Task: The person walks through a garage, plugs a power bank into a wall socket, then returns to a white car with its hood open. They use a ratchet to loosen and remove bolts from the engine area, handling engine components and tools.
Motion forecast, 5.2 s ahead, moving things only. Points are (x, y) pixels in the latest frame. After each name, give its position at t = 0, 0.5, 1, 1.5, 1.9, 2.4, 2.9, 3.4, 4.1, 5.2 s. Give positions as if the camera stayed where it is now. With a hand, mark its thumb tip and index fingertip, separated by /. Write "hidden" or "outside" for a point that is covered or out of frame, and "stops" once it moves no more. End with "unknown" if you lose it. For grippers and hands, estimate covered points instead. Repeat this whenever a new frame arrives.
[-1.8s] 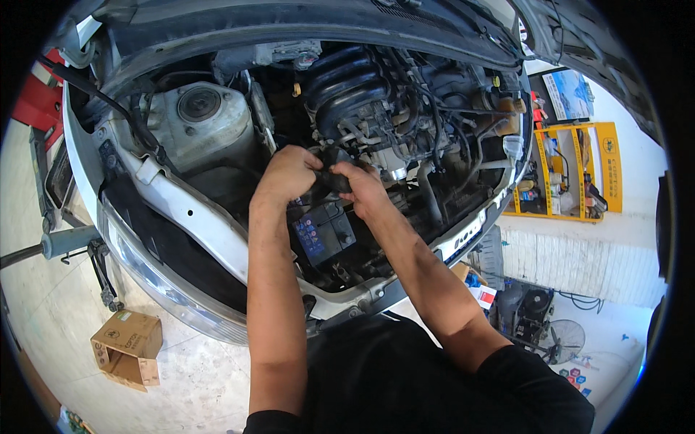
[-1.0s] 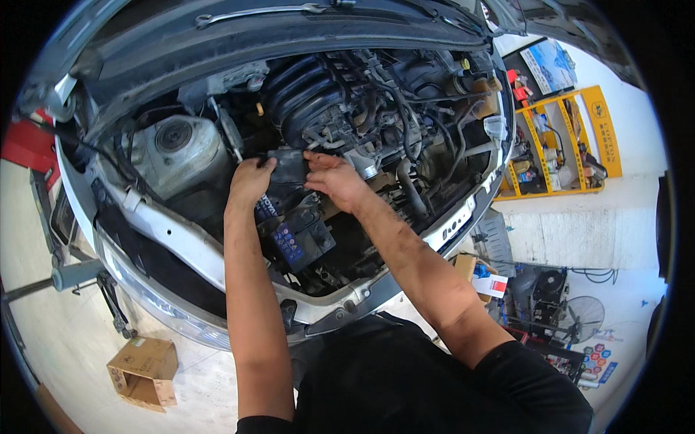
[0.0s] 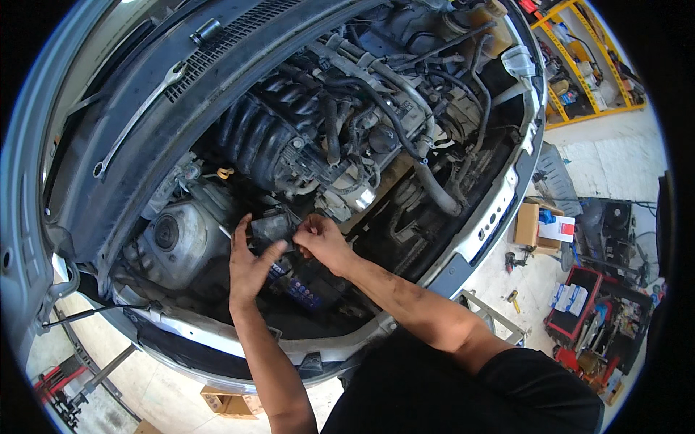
black plastic box-shaped engine component: (273, 228) (244, 221) (242, 223) (265, 212) (279, 205) (286, 203) (286, 202) (284, 204) (279, 209) (285, 205)
left hand: (281, 244)/(252, 220) (253, 245)/(231, 204) (253, 244)/(240, 211) (232, 223)/(236, 206) (255, 217)/(260, 212) (263, 210)/(269, 209) (260, 205)/(268, 205) (253, 212)/(263, 211) (261, 218)/(266, 219) (277, 244)/(255, 218)
right hand: (295, 235)/(299, 236) (271, 248)/(261, 221) (254, 233)/(246, 230) (287, 213)/(283, 217) (303, 196)/(292, 202) (307, 193)/(293, 197) (308, 194)/(293, 196) (307, 197)/(294, 200) (301, 204)/(293, 207) (288, 188)/(286, 193)

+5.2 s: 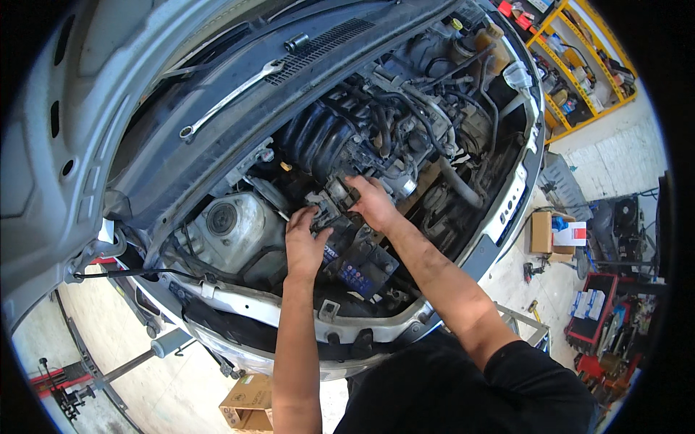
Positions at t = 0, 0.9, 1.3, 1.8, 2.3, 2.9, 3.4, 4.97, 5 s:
black plastic box-shaped engine component: (342, 193) (349, 194) (338, 191) (329, 191) (325, 185) (341, 195) (355, 203) (323, 185) (324, 186)
grey connector block on wiring harness: (323, 208) (328, 217) (327, 218) hidden hidden hidden hidden (327, 226) (327, 225)
left hand: (331, 231)/(313, 207) (340, 234)/(318, 216) (343, 232)/(315, 215) (319, 197)/(306, 190) (321, 196)/(315, 199) (322, 192)/(319, 197) (318, 195)/(316, 199) (331, 244)/(312, 198) (331, 244)/(313, 198)
right hand: (347, 177)/(342, 185) (350, 203)/(358, 190) (342, 203)/(348, 195) (336, 201)/(342, 200) (331, 198)/(336, 202) (343, 204)/(348, 195) (353, 208)/(359, 203) (328, 186)/(326, 188) (329, 186)/(326, 188)

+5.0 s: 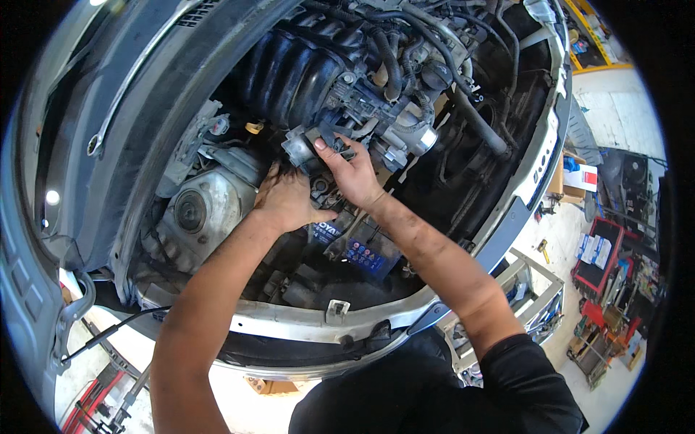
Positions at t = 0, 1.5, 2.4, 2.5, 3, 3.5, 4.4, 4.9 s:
black plastic box-shaped engine component: (309, 144) (491, 303) (475, 364) (473, 363) hidden hidden hidden hidden
grey connector block on wiring harness: (321, 188) (318, 164) (295, 153) (291, 151) (278, 145) (345, 193) stops
pneumatic ratchet with air hose: hidden hidden hidden hidden (525, 349) (536, 351) (487, 394) (515, 393)
long chrome socket extension: hidden hidden hidden hidden hidden (552, 346) (533, 358) (505, 373)
left hand: (330, 215)/(298, 159) (333, 200)/(300, 150) (309, 190)/(277, 142) (262, 174)/(270, 131) (275, 184)/(258, 133) (301, 269)/(278, 232) (481, 415)/(493, 405) (535, 350)/(527, 350)
right hand: (316, 145)/(313, 146) (489, 303)/(494, 298) (474, 369)/(470, 376) (475, 366)/(472, 373) (521, 342)/(520, 343) (539, 342)/(534, 339) (470, 393)/(483, 387) (507, 392)/(513, 384)

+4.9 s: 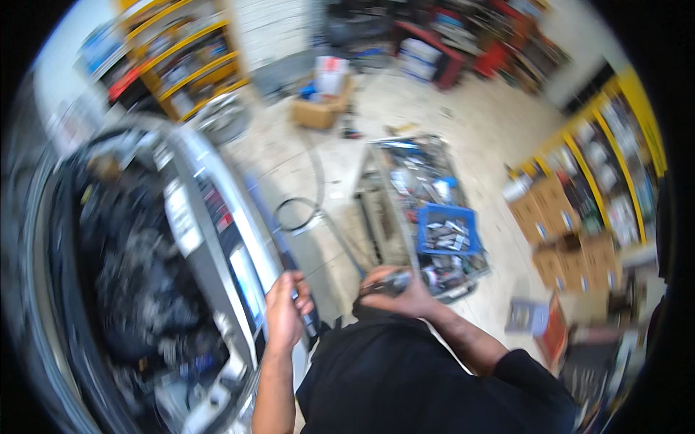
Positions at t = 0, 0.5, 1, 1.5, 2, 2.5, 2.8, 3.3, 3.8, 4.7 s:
pneumatic ratchet with air hose: (391, 284) (461, 269) (473, 278) (446, 273) (448, 286) (443, 292) (448, 268) (384, 291) (299, 390) (248, 366)
long chrome socket extension: (303, 314) (368, 256) (384, 204) (408, 187) hidden hidden hidden hidden hidden hidden
left hand: (284, 273)/(301, 274) (374, 229)/(378, 236) (394, 201)/(392, 206) (401, 187)/(408, 185) (424, 186)/(426, 181) (424, 234)/(430, 230) (444, 219)/(452, 214) (366, 301)/(358, 299) (298, 419)/(271, 401) (225, 377)/(213, 368)
right hand: (366, 303)/(366, 289) (442, 269)/(441, 266) (453, 267)/(455, 267) (425, 261)/(429, 262) (432, 270)/(434, 273) (434, 277)/(432, 280) (436, 261)/(433, 263) (373, 313)/(363, 303) (303, 397)/(299, 392) (252, 375)/(243, 371)

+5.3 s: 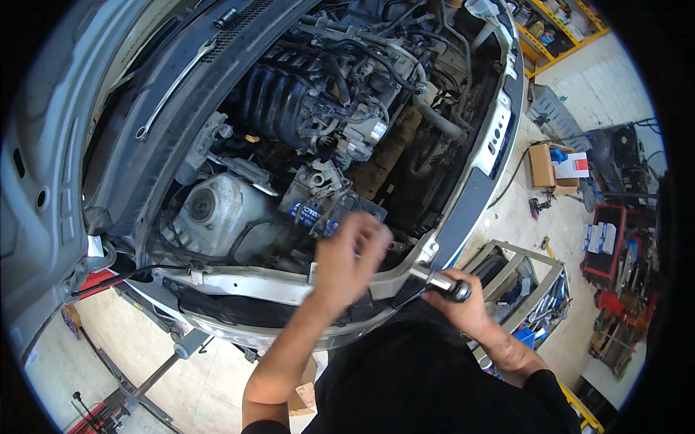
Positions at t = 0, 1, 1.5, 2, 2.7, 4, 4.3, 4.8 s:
grey connector block on wiring harness: (319, 178) (268, 177) (263, 188) (258, 151) (243, 143) hidden hidden hidden
pneumatic ratchet with air hose: (454, 289) (465, 257) (461, 255) (485, 236) (465, 241) (447, 234) (450, 233) (446, 240)
chrome deep socket: (422, 273) (449, 235) (445, 230) (472, 210) (451, 217) (429, 207) (433, 207) (429, 214)
left hand: (383, 236)/(375, 225) (281, 181)/(258, 186) (276, 184)/(254, 183) (269, 143)/(251, 156) (245, 139)/(241, 144) (261, 131)/(246, 126) (258, 158)/(246, 141) (256, 161)/(244, 146)
right hand: (424, 298)/(431, 283) (446, 261)/(454, 258) (442, 256)/(450, 256) (462, 239)/(468, 237) (445, 243)/(454, 240) (440, 238)/(446, 233) stops

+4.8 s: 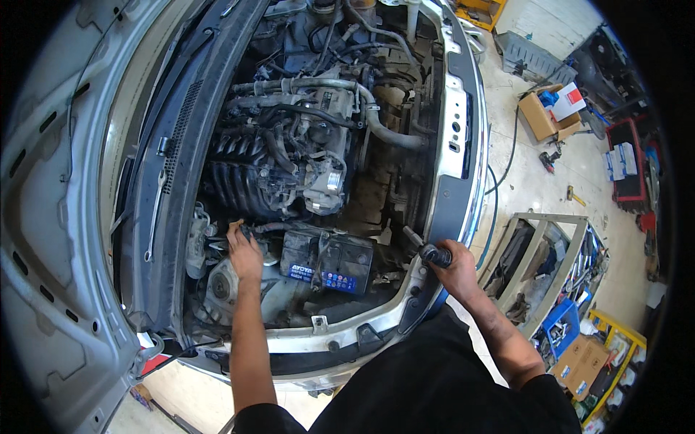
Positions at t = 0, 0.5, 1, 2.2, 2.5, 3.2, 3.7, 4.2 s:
pneumatic ratchet with air hose: (437, 256) (435, 257) (433, 255) (529, 324) (529, 373) (525, 371) (529, 361) (538, 355)
chrome deep socket: (413, 237) (411, 238) (410, 234) (539, 302) (538, 363) (534, 361) (538, 349) hidden
left hand: (252, 236)/(238, 226) (229, 227)/(216, 219) (240, 226)/(224, 205) (556, 319)/(567, 302) (556, 328)/(558, 323) (561, 292)/(560, 289) (548, 322)/(548, 318) (546, 361)/(552, 353)
right hand: (433, 260)/(439, 248) (435, 264)/(438, 249) (433, 263)/(435, 246) (526, 322)/(527, 316) (533, 362)/(529, 361) (529, 359)/(527, 358) (532, 350)/(530, 349) (538, 351)/(537, 349)

